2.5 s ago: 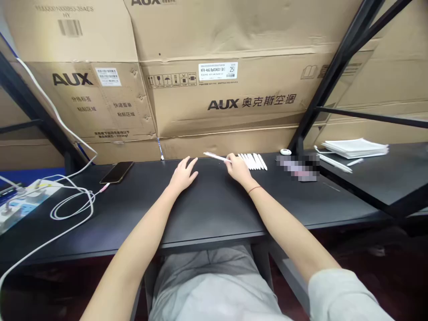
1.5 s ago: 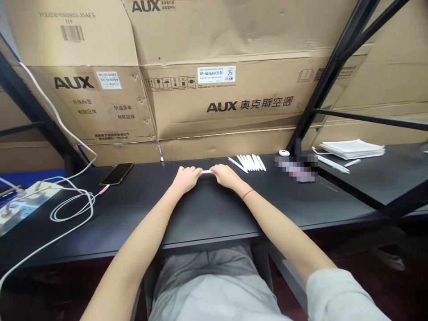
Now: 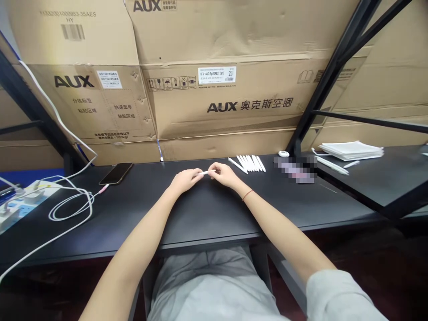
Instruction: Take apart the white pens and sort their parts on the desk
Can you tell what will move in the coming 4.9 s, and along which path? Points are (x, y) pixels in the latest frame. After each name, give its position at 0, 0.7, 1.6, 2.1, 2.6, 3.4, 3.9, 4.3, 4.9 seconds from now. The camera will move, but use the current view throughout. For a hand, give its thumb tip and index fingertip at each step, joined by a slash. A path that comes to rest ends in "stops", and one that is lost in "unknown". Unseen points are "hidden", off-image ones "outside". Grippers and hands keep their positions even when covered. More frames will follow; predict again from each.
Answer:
white pen barrel with clip: (203, 173) (200, 168) (197, 171) (181, 168) (179, 171) (177, 174) (176, 177) hidden hidden
white pen tip section: hidden (208, 162) (206, 144) (207, 172) (195, 169) (192, 168) (192, 168) (191, 163) (191, 162)
black ink refill: hidden hidden (200, 157) (181, 154) (179, 154) (177, 157) (179, 158) (182, 159) (187, 163)
left hand: (202, 176)/(203, 177) (202, 170)/(205, 171) (199, 164)/(203, 166) (181, 160)/(184, 162) (181, 157)/(182, 159) (180, 158)/(181, 165) (181, 160)/(183, 167) (184, 161)/(186, 168) (188, 165)/(190, 171)
right hand: (208, 173)/(211, 176) (207, 162)/(211, 159) (209, 137)/(214, 132) (203, 173)/(206, 172) (193, 174)/(193, 166) (193, 169)/(189, 165) (192, 170)/(189, 166) (189, 162)/(188, 160) (188, 156)/(192, 159)

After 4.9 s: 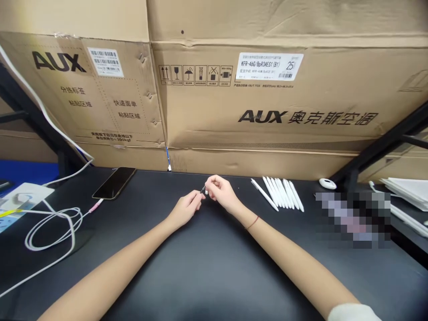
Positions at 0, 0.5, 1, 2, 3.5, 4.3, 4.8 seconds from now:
black ink refill: (202, 191) (200, 185) (199, 186) (204, 182) hidden hidden hidden
left hand: (202, 195)/(204, 202) (202, 192)/(202, 197) (201, 191)/(202, 197) (205, 187)/(208, 192) (207, 190)/(208, 188) (208, 194)/(210, 189) (209, 194)/(208, 187)
right hand: (205, 182)/(208, 186) (216, 181)/(216, 181) (213, 190)/(210, 188) (205, 180)/(206, 185) (213, 188)/(206, 188) (219, 188)/(212, 186) (217, 191)/(210, 189)

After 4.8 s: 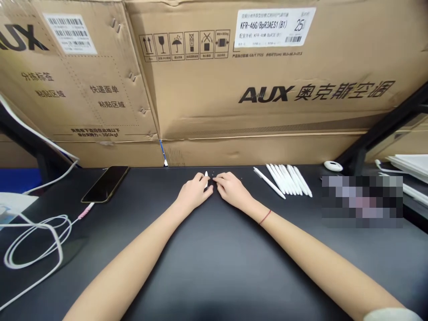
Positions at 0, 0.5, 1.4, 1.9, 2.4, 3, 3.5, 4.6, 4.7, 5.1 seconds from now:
white pen barrel with clip: hidden hidden hidden hidden hidden (209, 183) (211, 188) (177, 187) stops
small white pen plunger: hidden hidden hidden hidden hidden hidden (207, 207) (181, 193) (179, 192) (172, 188)
left hand: (210, 188)/(208, 181) (208, 187)/(210, 181) (208, 181)/(209, 174) (200, 174)/(203, 173) unknown
right hand: (218, 184)/(210, 183) (217, 184)/(211, 183) (221, 186)/(214, 180) (220, 186)/(214, 181) (213, 182)/(211, 181) (222, 175)/(214, 177) (219, 180)/(209, 174) (179, 201)/(179, 202) (178, 200)/(178, 199) (178, 198)/(177, 198)

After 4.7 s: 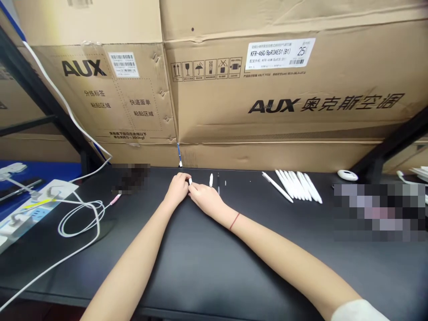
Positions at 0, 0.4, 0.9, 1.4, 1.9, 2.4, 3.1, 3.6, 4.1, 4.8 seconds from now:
small white pen plunger: (193, 187) (186, 183) hidden hidden hidden (184, 179) stops
white pen: (278, 187) (278, 187) (278, 187) (278, 187) (269, 186) (261, 185) (240, 204) (239, 203) stops
left hand: (184, 183)/(191, 180) (181, 180)/(187, 170) (184, 182)/(188, 176) (182, 181)/(187, 175) (185, 176)/(189, 170) (224, 189)/(233, 187) (239, 205)/(236, 201) (235, 205)/(232, 213) (230, 202)/(226, 203) (235, 205)/(230, 209)
right hand: (192, 194)/(191, 194) (192, 192)/(191, 192) (187, 188)/(185, 189) (186, 187)/(184, 185) (254, 179)/(253, 180) (279, 184)/(280, 188) (244, 203)/(244, 204) (251, 199)/(248, 206) (246, 201)/(247, 204) (247, 200)/(248, 203)

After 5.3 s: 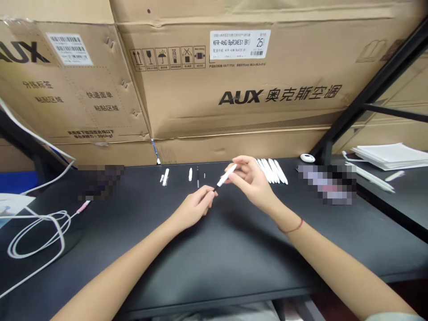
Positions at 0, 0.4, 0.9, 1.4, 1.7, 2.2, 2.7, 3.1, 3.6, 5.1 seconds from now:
white pen: (227, 175) (228, 166) (227, 168) (224, 195) (231, 185) (225, 191) (223, 193) (225, 191) (224, 194) (233, 201)
black ink refill: (215, 188) (216, 183) (209, 182) (203, 177) (212, 192) (213, 195) (212, 193) (211, 191) (211, 195) (213, 200)
left hand: (213, 193)/(216, 199) (211, 190)/(216, 198) (211, 188)/(211, 195) (202, 183)/(204, 191) (206, 197)/(207, 200) (209, 199)/(210, 200) (208, 196)/(208, 196) (204, 194)/(206, 194) (207, 197)/(202, 203) (200, 201)/(201, 207)
right hand: (229, 175)/(234, 165) (232, 164)/(237, 153) (232, 163)/(237, 155) (227, 194)/(228, 190) (236, 185)/(242, 180) (232, 192)/(236, 188) (229, 195)/(233, 192) (231, 192)/(234, 190) (230, 196)/(229, 193) (237, 198)/(231, 199)

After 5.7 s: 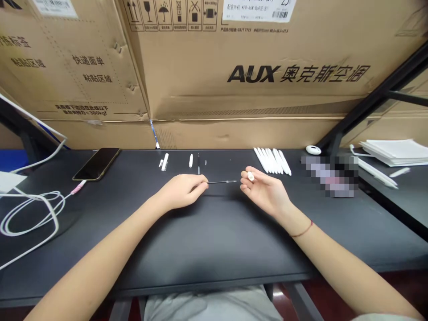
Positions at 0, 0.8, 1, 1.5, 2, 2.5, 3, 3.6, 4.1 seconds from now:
white pen: (251, 177) (243, 175) (245, 174) (244, 173) (229, 184) (229, 184) (230, 183) (230, 183) (240, 179)
right hand: (250, 174)/(250, 174) (250, 172)/(250, 172) (251, 172)/(250, 172) (253, 172)/(252, 172) (235, 185)/(235, 184) (235, 186)/(234, 184) (236, 185)/(235, 184) (236, 185)/(235, 183) (245, 177)/(241, 178)

